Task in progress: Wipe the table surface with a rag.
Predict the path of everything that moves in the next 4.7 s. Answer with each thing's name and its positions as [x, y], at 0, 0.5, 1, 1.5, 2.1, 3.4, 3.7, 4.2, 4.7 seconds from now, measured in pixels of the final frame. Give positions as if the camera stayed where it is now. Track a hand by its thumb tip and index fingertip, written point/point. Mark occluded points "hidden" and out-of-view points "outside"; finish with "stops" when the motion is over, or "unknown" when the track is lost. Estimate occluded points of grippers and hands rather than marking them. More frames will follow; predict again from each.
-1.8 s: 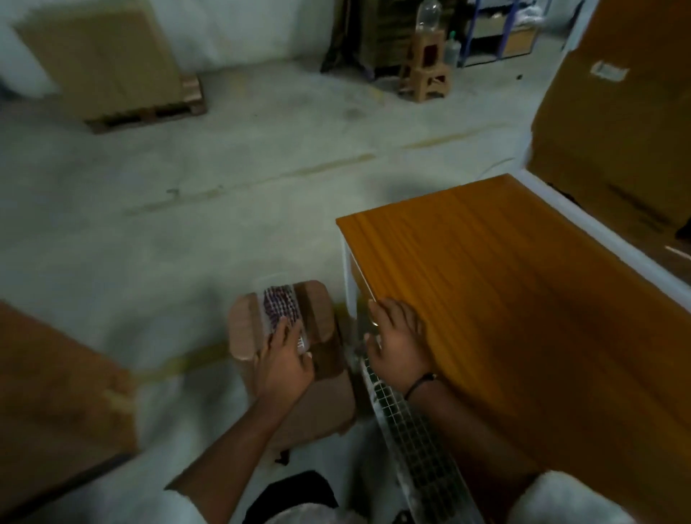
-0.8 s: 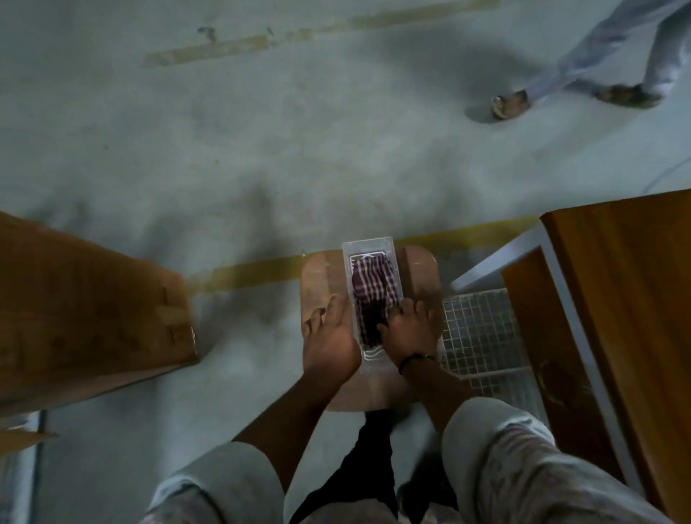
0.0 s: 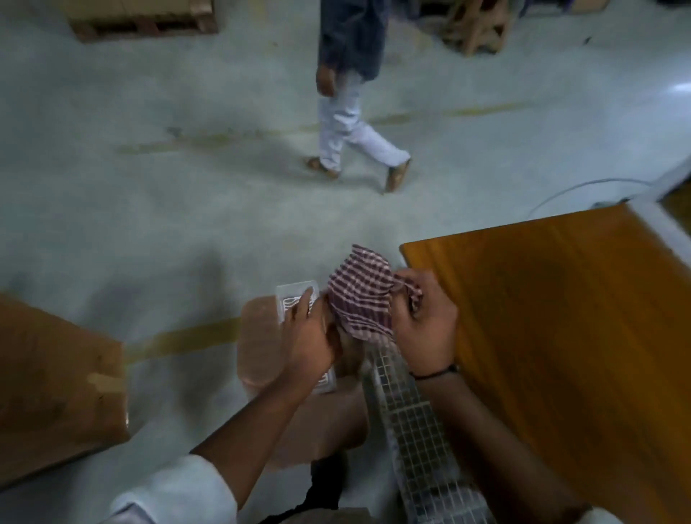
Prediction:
maroon and white checkered rag: [365, 294] outside [556, 342] [567, 320] [560, 299] [593, 254] [563, 249] [574, 247] [595, 247]
left hand: [332, 327]/[325, 298] [497, 311]/[494, 271] [486, 285]/[473, 251] [482, 274]/[486, 244] [486, 275]/[497, 244] stops
right hand: [400, 287]/[398, 276] outside [653, 337]/[659, 320] [521, 301]/[539, 277] [513, 290]/[529, 263] [562, 229]/[585, 214] [537, 238]/[540, 213] [544, 239]/[551, 214] [563, 235]/[578, 212]

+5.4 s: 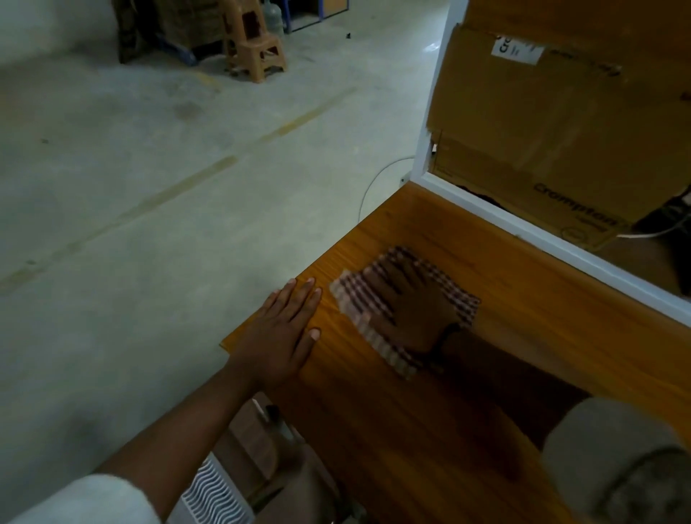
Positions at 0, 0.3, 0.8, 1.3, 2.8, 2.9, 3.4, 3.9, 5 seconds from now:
maroon and white checkered rag: [403, 309] [450, 286] [443, 257] [393, 232] [437, 342] [423, 379] [397, 427] [409, 428] [469, 271]
left hand: [316, 328]/[317, 289] [317, 328]/[317, 289] [335, 318]/[332, 277] stops
right hand: [369, 310]/[375, 267] [412, 273]/[427, 242] [402, 249]/[422, 221] [362, 240]/[367, 219] [398, 339]/[409, 295] [385, 383]/[389, 327] [352, 426]/[366, 364] [366, 417]/[383, 361] [432, 248]/[461, 230]

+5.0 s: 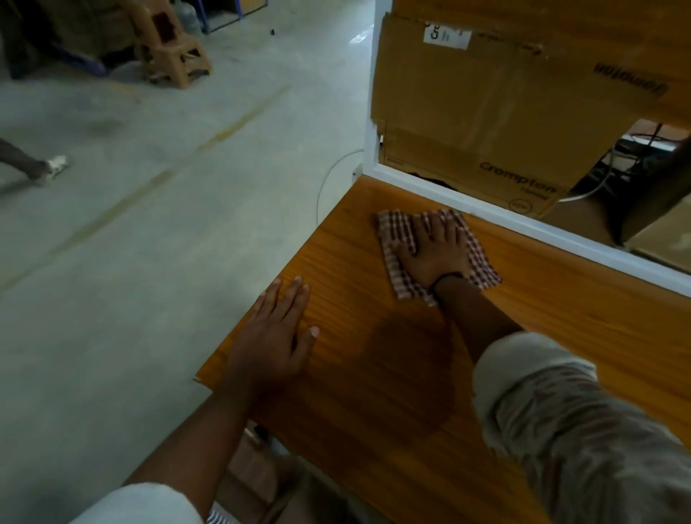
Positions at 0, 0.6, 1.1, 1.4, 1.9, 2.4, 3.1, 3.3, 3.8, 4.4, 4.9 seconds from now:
maroon and white checkered rag: [434, 255] [393, 224] [489, 260] [474, 285] [502, 305] [508, 344] [438, 235] [483, 252] [488, 324] [574, 436] outside
left hand: [315, 327]/[304, 285] [315, 324]/[304, 283] [316, 326]/[306, 285] [318, 327]/[306, 286] [318, 327]/[306, 286] [388, 347]/[367, 298] [404, 339]/[384, 290] [404, 340]/[385, 290] [404, 342]/[386, 291] [404, 344]/[384, 294] [426, 395]/[422, 323]
right hand: [396, 238]/[420, 217] [360, 222]/[370, 195] [458, 254]/[461, 223] [437, 279]/[446, 248] [464, 292]/[477, 261] [467, 335]/[473, 294] [410, 231]/[415, 204] [452, 250]/[450, 219] [457, 322]/[452, 281] [527, 415]/[546, 367] [539, 515]/[583, 462]

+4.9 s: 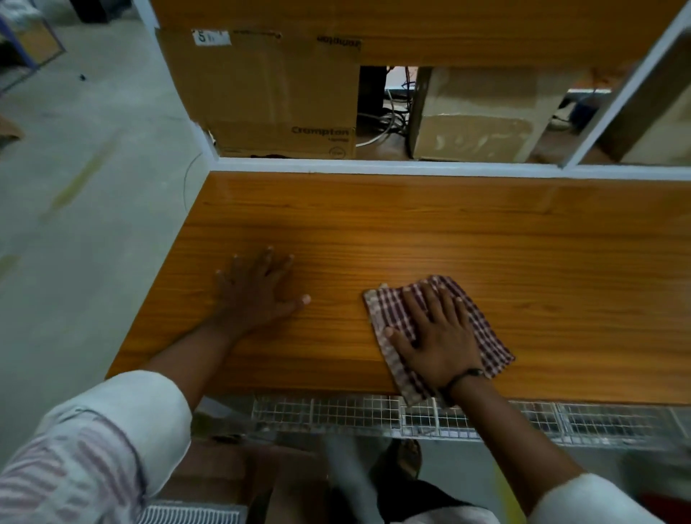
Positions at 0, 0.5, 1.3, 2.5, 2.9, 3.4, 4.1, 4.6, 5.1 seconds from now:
maroon and white checkered rag: [434, 336] [421, 309] [334, 199] [421, 303] [500, 313] [468, 343] [461, 230] [443, 202] [522, 211]
left hand: [306, 300]/[290, 256] [321, 307]/[328, 241] [326, 300]/[330, 237] [327, 303]/[330, 236] [326, 304]/[327, 240] [366, 300]/[364, 240] [387, 285]/[387, 227] [389, 283]/[388, 222] [394, 282]/[394, 220]
right hand: [392, 329]/[412, 289] [387, 310]/[390, 272] [307, 197]/[312, 179] [386, 298]/[399, 261] [457, 293]/[488, 268] [426, 336]/[443, 294] [429, 220]/[443, 198] [420, 199]/[420, 179] [494, 197]/[504, 182]

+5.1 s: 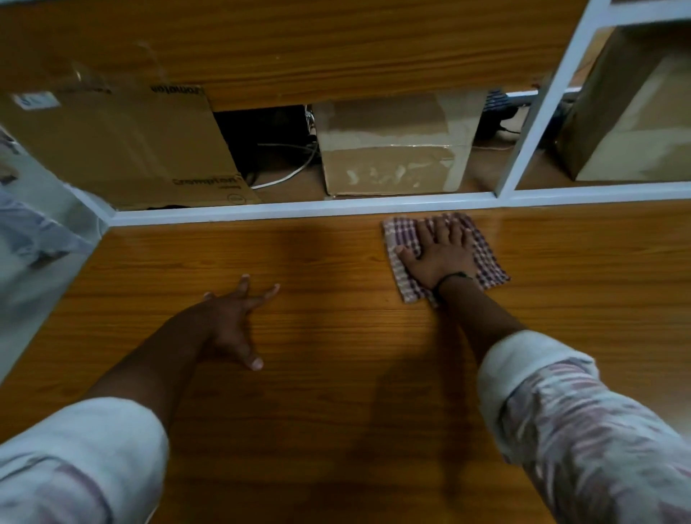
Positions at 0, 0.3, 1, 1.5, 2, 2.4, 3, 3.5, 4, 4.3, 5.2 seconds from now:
maroon and white checkered rag: [441, 257] [389, 323] [469, 377] [480, 423] [499, 423] [488, 287] [512, 244] [510, 314] [534, 347] [473, 450] [481, 436]
left hand: [262, 368]/[278, 284] [260, 367]/[277, 286] [256, 372]/[274, 286] [257, 378]/[276, 292] [356, 371]/[385, 298] [371, 363]/[404, 291] [374, 362]/[408, 287] [371, 365]/[404, 289] [372, 371]/[402, 292] [373, 373]/[400, 291] [368, 368]/[400, 290]
right hand: [401, 246]/[423, 221] [354, 328]/[354, 286] [419, 355]/[455, 318] [430, 387]/[471, 353] [452, 396]/[479, 351] [448, 271]/[469, 243] [479, 240]/[479, 213] [482, 323]/[466, 282] [493, 343]/[501, 299] [429, 456]/[429, 388] [436, 425]/[453, 366]

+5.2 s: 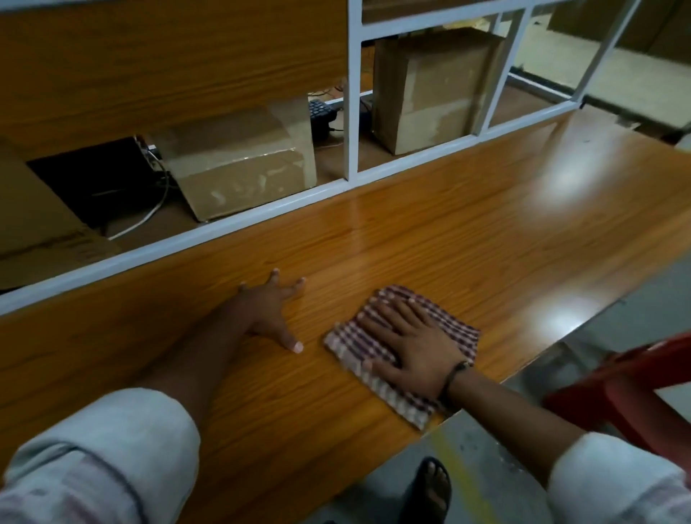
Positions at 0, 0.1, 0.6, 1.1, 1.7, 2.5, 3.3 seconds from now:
maroon and white checkered rag: [403, 350] [425, 316] [454, 288] [411, 212] [469, 173] [451, 201] [503, 260]
left hand: [300, 351]/[301, 277] [303, 351]/[302, 277] [358, 305]/[348, 246] [389, 276]/[367, 228] [391, 273]/[368, 227] [391, 274]/[370, 225] [385, 277]/[368, 225]
right hand: [369, 360]/[365, 312] [386, 310]/[397, 273] [417, 283]/[423, 250] [383, 211]/[382, 190] [444, 172]/[441, 157] [427, 201]/[423, 181] [477, 260]/[470, 231]

